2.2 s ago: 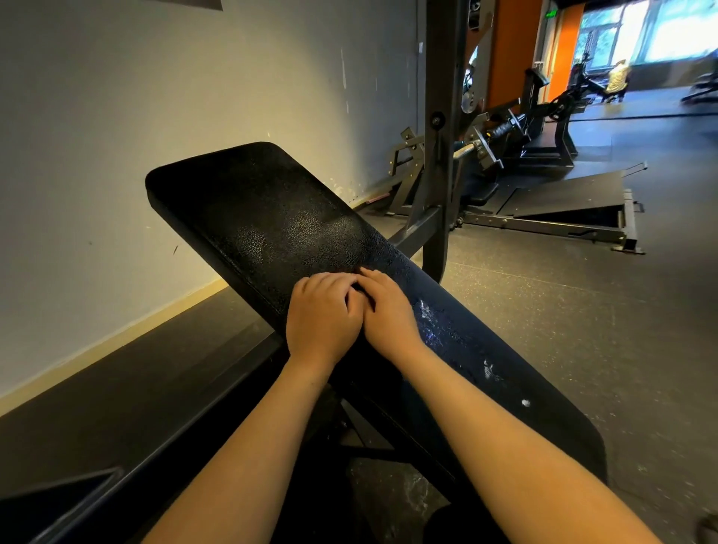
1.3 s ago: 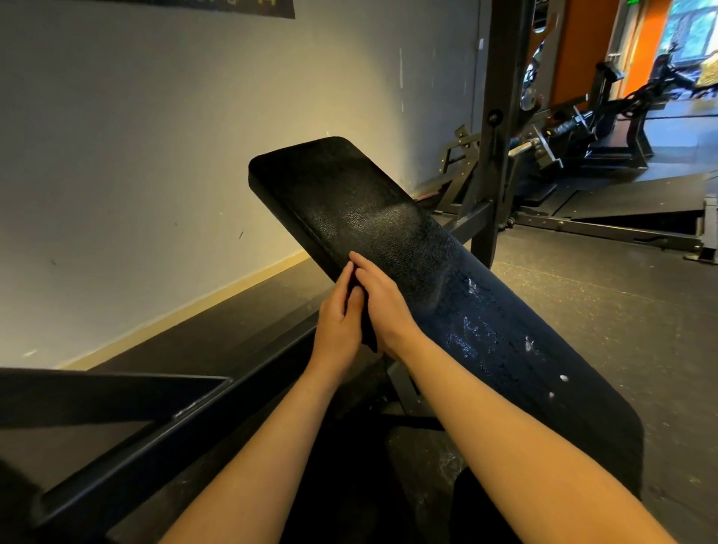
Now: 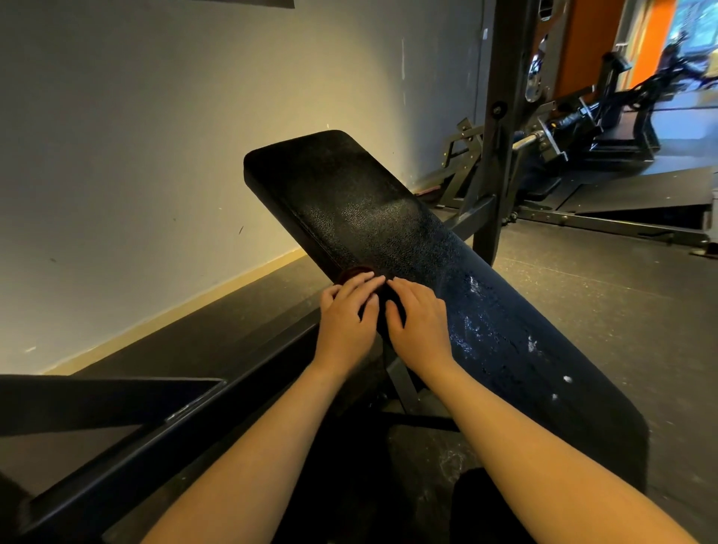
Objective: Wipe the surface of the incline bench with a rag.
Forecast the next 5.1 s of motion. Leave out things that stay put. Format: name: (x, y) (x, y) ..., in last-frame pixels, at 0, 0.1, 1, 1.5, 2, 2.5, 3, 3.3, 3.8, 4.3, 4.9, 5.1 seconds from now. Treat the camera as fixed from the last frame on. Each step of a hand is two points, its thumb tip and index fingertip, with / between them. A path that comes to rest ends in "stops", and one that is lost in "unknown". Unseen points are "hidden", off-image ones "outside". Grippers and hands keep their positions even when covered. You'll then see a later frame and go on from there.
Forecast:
dark reddish-brown rag: (357, 274) (367, 284) (368, 259) (321, 273) (302, 254) (375, 253) (402, 290) (387, 291) (400, 302) (422, 327) (436, 335) (463, 348)
left hand: (372, 292)/(379, 273) (371, 291)/(370, 264) (369, 266)/(359, 240) (378, 282)/(387, 262) (357, 239)/(362, 230) (376, 271)/(378, 257) (403, 318)/(409, 298) (393, 311)/(384, 289) (401, 326)/(397, 302) (421, 346)/(417, 320) (436, 356)/(437, 332) (451, 351)/(453, 326)
right hand: (391, 303)/(391, 283) (390, 304)/(390, 285) (397, 282)/(393, 266) (403, 252)/(397, 242) (386, 250)/(377, 241) (394, 286)/(389, 265) (418, 327)/(414, 304) (423, 340)/(419, 319) (433, 350)/(431, 330) (442, 358)/(437, 337) (449, 365)/(447, 338) (458, 352)/(458, 323)

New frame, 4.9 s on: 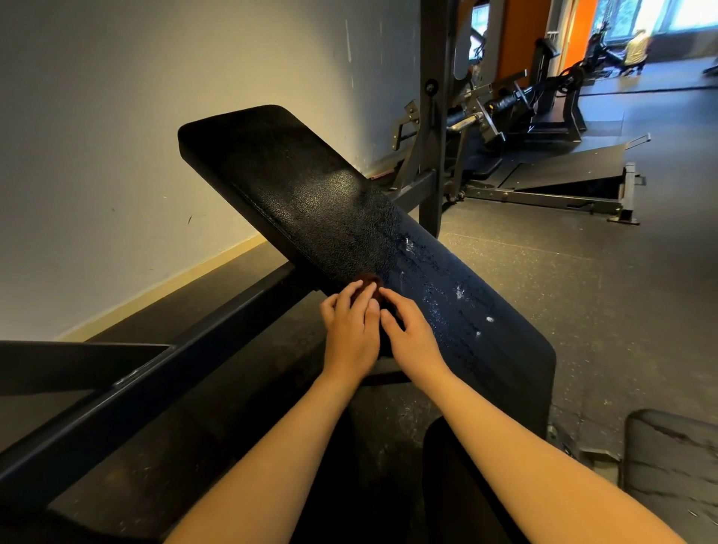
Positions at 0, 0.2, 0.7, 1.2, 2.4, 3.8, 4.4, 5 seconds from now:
dark reddish-brown rag: (370, 285) (393, 293) (390, 279) (400, 279) (425, 246) (410, 234) (405, 234) (432, 235)
left hand: (371, 302)/(372, 283) (382, 295)/(385, 276) (374, 275)/(373, 264) (374, 280)/(376, 267) (393, 253)/(389, 240) (398, 247)/(391, 237) (395, 245)/(389, 233) (395, 241)/(387, 231)
right hand: (382, 309)/(381, 287) (388, 296)/(389, 273) (390, 300)/(380, 282) (393, 301)/(383, 283) (425, 256)/(421, 242) (409, 252)/(408, 234) (407, 256)/(402, 236) (430, 246)/(431, 233)

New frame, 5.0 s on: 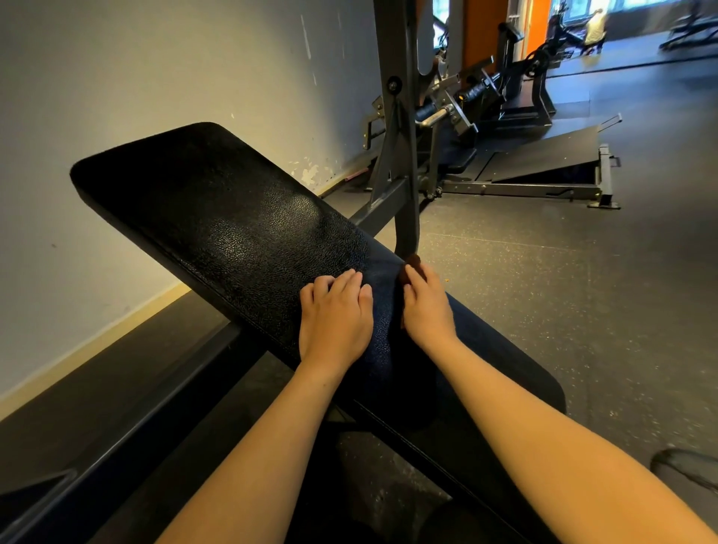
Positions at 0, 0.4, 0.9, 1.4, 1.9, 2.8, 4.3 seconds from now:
dark reddish-brown rag: (409, 267) (406, 266) (376, 245) (368, 239) (386, 254) (393, 313) (380, 372)
left hand: (363, 287)/(354, 271) (360, 286)/(354, 268) (352, 268)/(346, 248) (352, 259)/(346, 241) (366, 279)/(361, 263) (333, 372)/(331, 345) (396, 426)/(399, 396)
right hand: (408, 283)/(408, 265) (403, 287)/(401, 267) (377, 261)/(374, 244) (371, 245)/(365, 230) (387, 274)/(381, 257) (394, 339)/(388, 314) (413, 408)/(403, 382)

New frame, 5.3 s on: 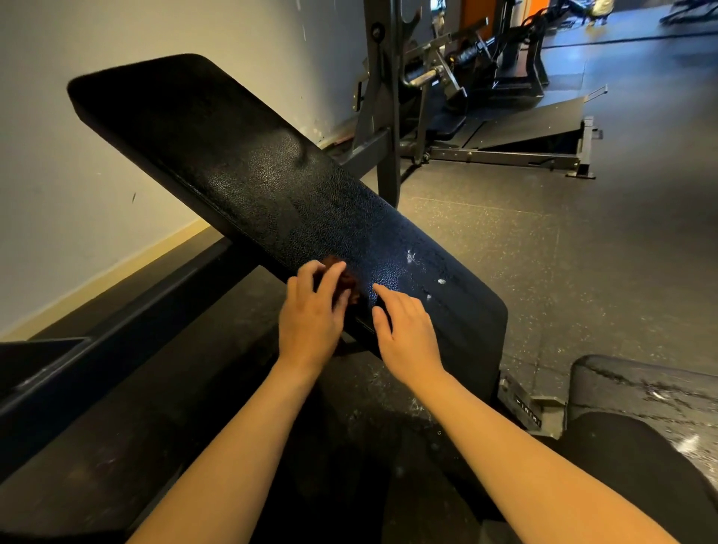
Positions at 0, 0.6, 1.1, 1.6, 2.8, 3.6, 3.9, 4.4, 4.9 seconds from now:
dark reddish-brown rag: (341, 280) (376, 311) (365, 294) (366, 290) (418, 331) (413, 343) (406, 362) (406, 343) (397, 307)
left hand: (342, 294)/(334, 265) (382, 335)/(378, 309) (372, 315)/(366, 289) (371, 313)/(368, 288) (424, 353)/(420, 332) (376, 312)/(377, 297) (379, 295)/(375, 278) (385, 286)/(380, 271) (378, 276)/(374, 263)
right hand: (378, 307)/(378, 284) (396, 321)/(388, 303) (406, 324)/(401, 307) (411, 331)/(407, 314) (434, 344)/(427, 326) (423, 326)/(421, 297) (404, 315)/(396, 282) (402, 305)/(396, 272) (393, 282)/(393, 255)

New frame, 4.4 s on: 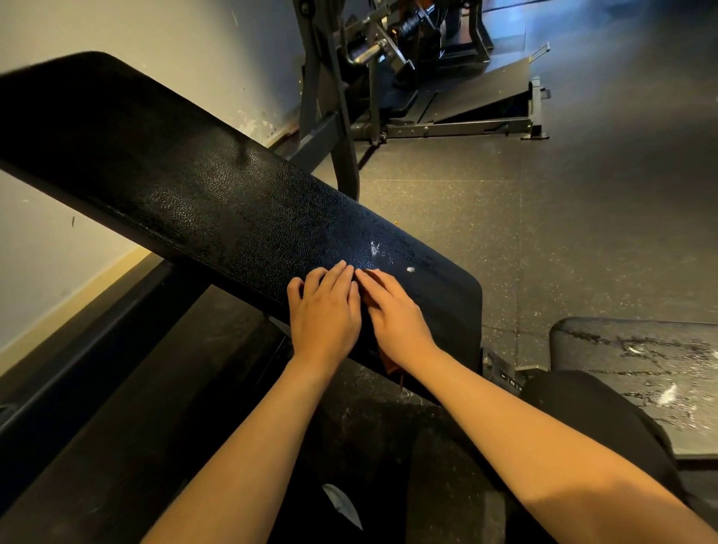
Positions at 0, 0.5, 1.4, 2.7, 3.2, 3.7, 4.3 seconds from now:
dark reddish-brown rag: (381, 342) (367, 305) (379, 257) (397, 294) (391, 297) (390, 296) (406, 274)
left hand: (350, 286)/(344, 269) (341, 276)/(336, 262) (339, 269)/(332, 253) (363, 299)/(355, 283) (370, 298)/(363, 282) (372, 299)/(363, 283) (386, 285)/(379, 268)
right hand: (372, 302)/(361, 268) (359, 279)/(354, 250) (382, 271)/(379, 248) (400, 309)/(399, 288) (397, 310)/(396, 293) (397, 311)/(395, 290) (417, 282)/(412, 261)

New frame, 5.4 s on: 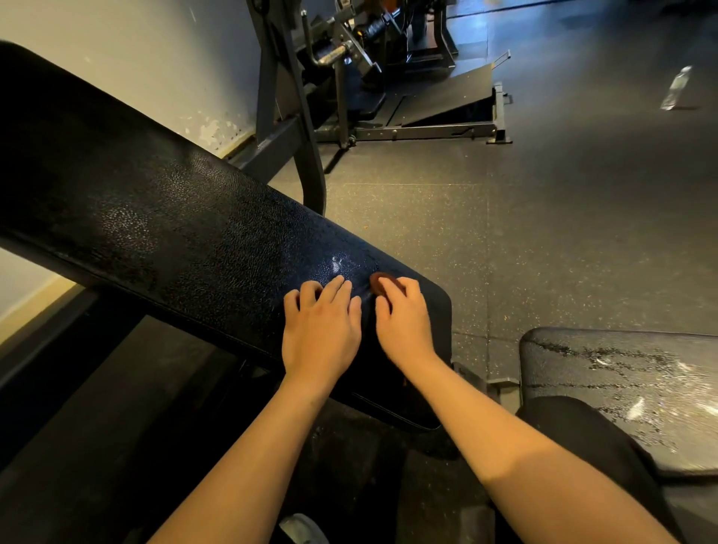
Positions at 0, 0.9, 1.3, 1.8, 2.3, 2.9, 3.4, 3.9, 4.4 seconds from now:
dark reddish-brown rag: (381, 285) (384, 308) (407, 332) (412, 329) (408, 320) (415, 318) (405, 311) (378, 301) (367, 286)
left hand: (352, 299)/(340, 283) (351, 305)/(342, 288) (382, 315)/(382, 303) (393, 304)/(395, 300) (388, 295)/(380, 283) (399, 302)/(398, 274) (387, 295)/(374, 293) (328, 280)/(327, 268) (315, 273)/(307, 261)
right hand: (382, 297)/(381, 280) (392, 293)/(391, 276) (413, 294)/(410, 277) (444, 295)/(439, 282) (427, 307)/(420, 284) (427, 295)/(426, 270) (422, 282)/(417, 280) (345, 307)/(341, 282) (336, 293)/(329, 270)

